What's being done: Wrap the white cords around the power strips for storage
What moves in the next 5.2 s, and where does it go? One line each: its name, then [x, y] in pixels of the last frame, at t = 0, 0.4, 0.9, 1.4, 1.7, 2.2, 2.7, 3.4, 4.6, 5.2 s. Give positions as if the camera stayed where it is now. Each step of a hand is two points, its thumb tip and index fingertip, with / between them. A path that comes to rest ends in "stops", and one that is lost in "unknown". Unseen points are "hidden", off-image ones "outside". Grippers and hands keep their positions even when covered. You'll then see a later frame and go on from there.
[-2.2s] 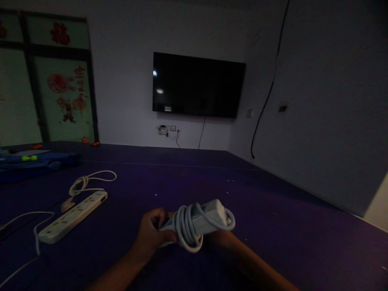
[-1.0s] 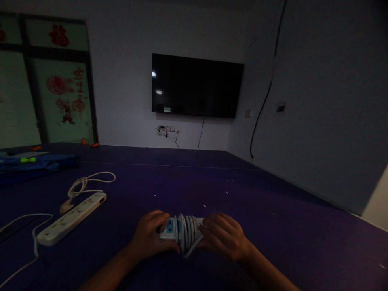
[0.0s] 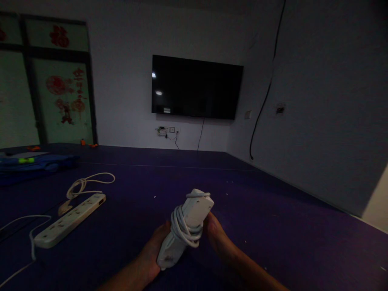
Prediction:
white power strip with grey-white cord: [185, 230] [182, 228] [193, 218] [242, 199] [244, 204] [254, 205] [256, 206] [250, 198] [251, 197] [248, 195]
left hand: [172, 221]/[181, 224] [171, 215]/[190, 227] [178, 218]/[191, 230] [178, 220]/[189, 234] [179, 220]/[189, 235] [179, 220]/[189, 236] stops
right hand: [208, 226]/[192, 209] [196, 253]/[194, 204] [199, 213]/[204, 201] [246, 196]/[252, 193] [247, 199]/[251, 195] [255, 201]/[262, 197] [258, 201]/[259, 200] [250, 203]/[255, 193] [253, 203]/[257, 192] [251, 199]/[254, 189]

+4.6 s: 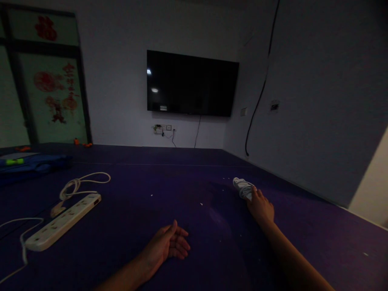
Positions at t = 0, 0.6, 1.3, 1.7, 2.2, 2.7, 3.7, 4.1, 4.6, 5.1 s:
white power strip with grey-white cord: [246, 192] [244, 190] [253, 197] stops
white power strip with cream cord: [65, 221] [65, 221] [65, 221] [65, 221] [64, 220] [80, 214] [115, 202] [163, 224] [169, 238] [159, 225]
left hand: [175, 218]/[186, 235] [176, 218]/[186, 235] [160, 205]/[157, 206] [96, 204]/[87, 203] [93, 202]/[77, 209] unknown
right hand: [249, 197]/[252, 187] [247, 194]/[249, 184] [176, 221]/[170, 214] [177, 228]/[170, 229] [177, 229]/[170, 231] [178, 229]/[171, 232] [187, 216]/[180, 217] [211, 195]/[209, 187] [207, 200]/[204, 188] unknown

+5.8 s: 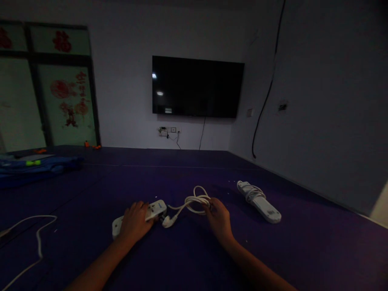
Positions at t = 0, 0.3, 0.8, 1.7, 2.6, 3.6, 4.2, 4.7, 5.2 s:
left hand: [153, 217]/[149, 206] [151, 216]/[153, 204] [175, 230]/[187, 217] [173, 227]/[177, 228] [166, 217]/[169, 217] [171, 223]/[176, 221] [164, 218]/[171, 215] [162, 212]/[167, 214] [169, 221]/[173, 212]
right hand: [204, 204]/[203, 204] [204, 205]/[201, 205] [196, 216]/[190, 210] [192, 229]/[183, 226] [190, 221]/[183, 216] [189, 225]/[182, 221] [190, 221]/[184, 215] [190, 217]/[183, 211] [190, 222]/[183, 217]

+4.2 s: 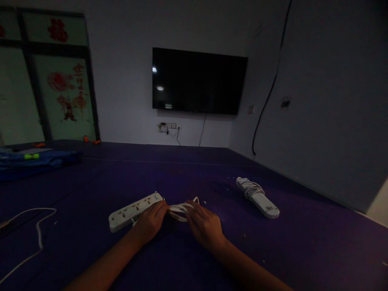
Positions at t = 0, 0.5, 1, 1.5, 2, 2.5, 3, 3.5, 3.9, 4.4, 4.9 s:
left hand: [164, 212]/[170, 209] [162, 206]/[166, 208] [169, 215]/[173, 206] [170, 217]/[175, 212] [170, 217]/[175, 214] [168, 217]/[175, 211] [165, 213]/[173, 209] [164, 212]/[170, 209] [171, 217]/[175, 212] [168, 215]/[173, 214] [161, 212]/[167, 208]

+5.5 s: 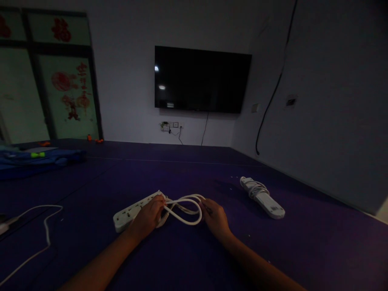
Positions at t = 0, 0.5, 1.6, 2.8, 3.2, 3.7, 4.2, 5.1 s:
left hand: [162, 207]/[166, 207] [167, 209]/[166, 209] [172, 215]/[175, 203] [174, 217]/[178, 213] [168, 208]/[169, 200] [170, 208]/[166, 200] [179, 217]/[182, 203] [173, 208]/[174, 210]
right hand: [200, 205]/[193, 200] [200, 207]/[194, 201] [217, 197]/[209, 193] [205, 206]/[198, 203] [216, 200]/[212, 197] [225, 193]/[222, 194] [222, 195]/[218, 197] [221, 195]/[216, 197]

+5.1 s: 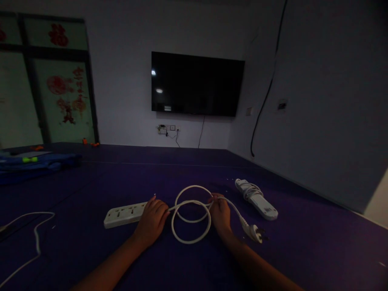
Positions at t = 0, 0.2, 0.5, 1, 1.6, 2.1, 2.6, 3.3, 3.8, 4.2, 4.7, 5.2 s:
white power strip with cream cord: [132, 213] [131, 214] [130, 214] [130, 214] [130, 214] [130, 215] [130, 214] [130, 214] [130, 214] [140, 212] [154, 202] [166, 204]
left hand: [168, 212]/[169, 214] [160, 206]/[162, 208] [156, 202]/[156, 205] [159, 207]/[161, 207] [160, 208]/[162, 207] [161, 209]/[164, 209] [163, 210]/[164, 211] [164, 211]/[165, 212] [166, 224]/[167, 208] [154, 221]/[149, 206] [157, 208]/[151, 199] [163, 202]/[168, 209]

